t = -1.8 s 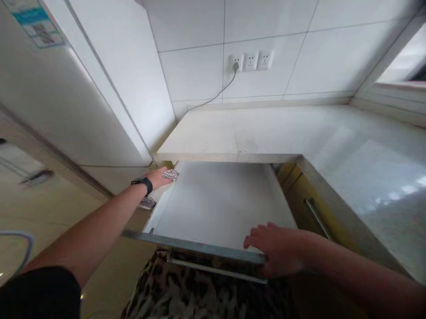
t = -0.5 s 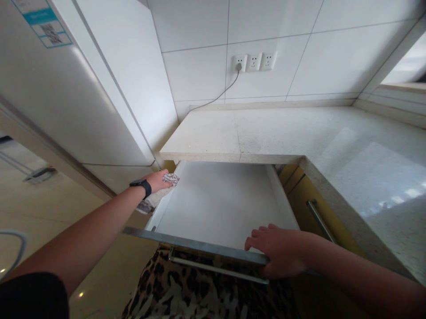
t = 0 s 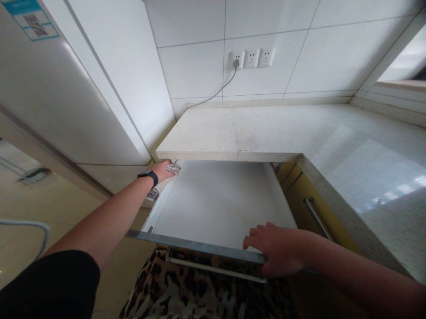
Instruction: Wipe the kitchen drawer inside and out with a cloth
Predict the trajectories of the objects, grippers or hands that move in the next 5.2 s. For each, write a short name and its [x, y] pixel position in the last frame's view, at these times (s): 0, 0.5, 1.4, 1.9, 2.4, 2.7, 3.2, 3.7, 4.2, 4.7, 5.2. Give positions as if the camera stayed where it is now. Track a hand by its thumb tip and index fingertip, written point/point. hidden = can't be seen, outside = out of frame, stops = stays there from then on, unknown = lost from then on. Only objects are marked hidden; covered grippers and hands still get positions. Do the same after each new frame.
patterned cleaning cloth: [169, 172] [155, 196] [165, 177] [167, 194] [171, 221] [228, 234] [224, 235] [301, 245] [296, 209] [286, 192] [301, 233]
left hand: [175, 174]/[170, 168] [163, 196]/[161, 189] [174, 178]/[168, 172] unknown
right hand: [263, 275]/[249, 258] [264, 276]/[249, 257] [261, 274]/[249, 258] [263, 276]/[248, 254] [269, 251]/[255, 225] [268, 236]/[260, 218] [284, 187]/[274, 188] [287, 181]/[282, 183] [287, 180]/[282, 183] [291, 169]/[287, 174] [291, 170]/[287, 175]

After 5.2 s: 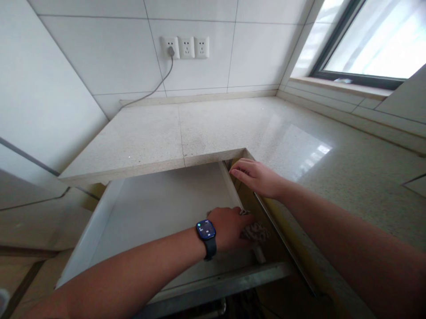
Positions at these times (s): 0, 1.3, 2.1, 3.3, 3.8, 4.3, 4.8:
patterned cleaning cloth: [252, 232] [233, 222] [220, 191] [241, 187] [236, 198] [233, 199] [221, 187]
left hand: [258, 246]/[255, 220] [238, 230]/[236, 209] [227, 181]/[218, 178] [241, 192]/[248, 189] [237, 207]/[241, 197] [234, 214]/[241, 195] [239, 297]/[249, 261]
right hand: [232, 172]/[231, 176] [230, 177]/[230, 179] [229, 180]/[228, 182] [237, 168]/[235, 170] [239, 190]/[224, 183] [238, 213]/[221, 186] [238, 191]/[230, 173]

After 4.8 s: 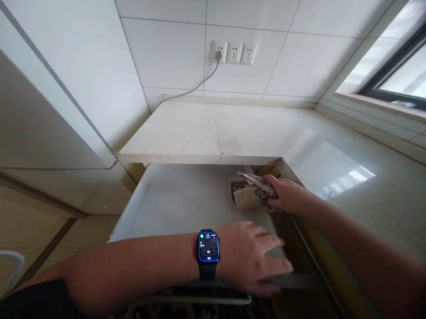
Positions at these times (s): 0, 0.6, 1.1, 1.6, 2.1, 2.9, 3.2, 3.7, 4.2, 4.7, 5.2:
patterned cleaning cloth: [252, 191] [245, 201] [251, 186] [247, 188] [248, 188] [251, 182] [248, 179] [249, 177] [244, 191] [250, 218] [246, 198]
left hand: [282, 291]/[289, 263] [247, 305]/[262, 277] [241, 224]/[248, 242] [247, 237]/[242, 241] [244, 263]/[250, 232] [247, 267]/[252, 257] [247, 269]/[250, 266] [245, 272]/[255, 266] [242, 268]/[242, 265] [233, 252]/[238, 249] [232, 251]/[238, 247]
right hand: [270, 197]/[263, 179] [254, 212]/[258, 197] [255, 190]/[264, 185] [252, 193]/[260, 187] [252, 190]/[260, 186] [255, 184]/[264, 181] [251, 178]/[260, 175] [253, 176]/[263, 173] [250, 197]/[259, 191] [261, 228]/[265, 216] [249, 197]/[260, 192]

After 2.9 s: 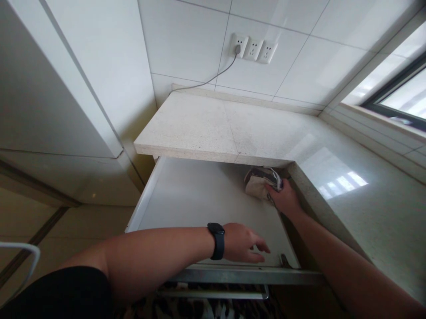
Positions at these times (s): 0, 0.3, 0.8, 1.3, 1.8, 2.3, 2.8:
patterned cleaning cloth: [262, 183] [258, 179] [260, 178] [255, 191] [260, 217] [256, 197] [252, 177]
left hand: [267, 265]/[269, 255] [268, 267]/[267, 264] [265, 270]/[272, 264] [261, 265]/[259, 262] [249, 249]/[251, 247] [248, 249]/[251, 244] [252, 257]/[253, 255]
right hand: [267, 185]/[274, 183] [262, 179]/[271, 176] [264, 177]/[273, 175] [261, 197]/[270, 192] [271, 228]/[276, 216] [260, 197]/[270, 193] [254, 173]/[263, 173]

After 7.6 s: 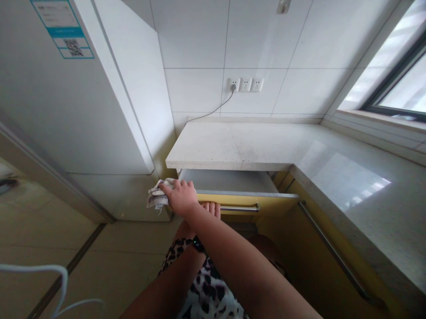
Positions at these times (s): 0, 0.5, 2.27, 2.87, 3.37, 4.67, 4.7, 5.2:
patterned cleaning cloth: [160, 194] [196, 185] [189, 185] [270, 183] [223, 182] [247, 184] [255, 184] [286, 197]
right hand: [168, 195]/[162, 184] [207, 195]/[201, 178] [199, 192]/[195, 178] [274, 194]/[279, 182] [227, 191]/[229, 179] [252, 195]/[256, 182] [259, 195]/[265, 182] [290, 205]/[293, 195]

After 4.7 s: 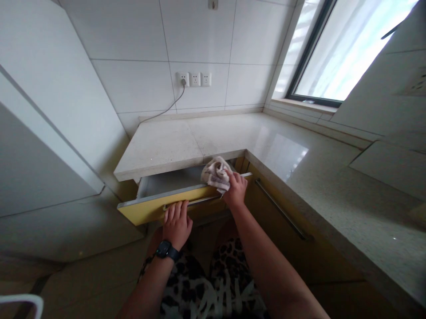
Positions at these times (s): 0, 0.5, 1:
patterned cleaning cloth: [217, 174] [243, 179] [252, 182]
right hand: [222, 183]/[224, 170] [247, 185]/[248, 175] [251, 180]/[258, 174]

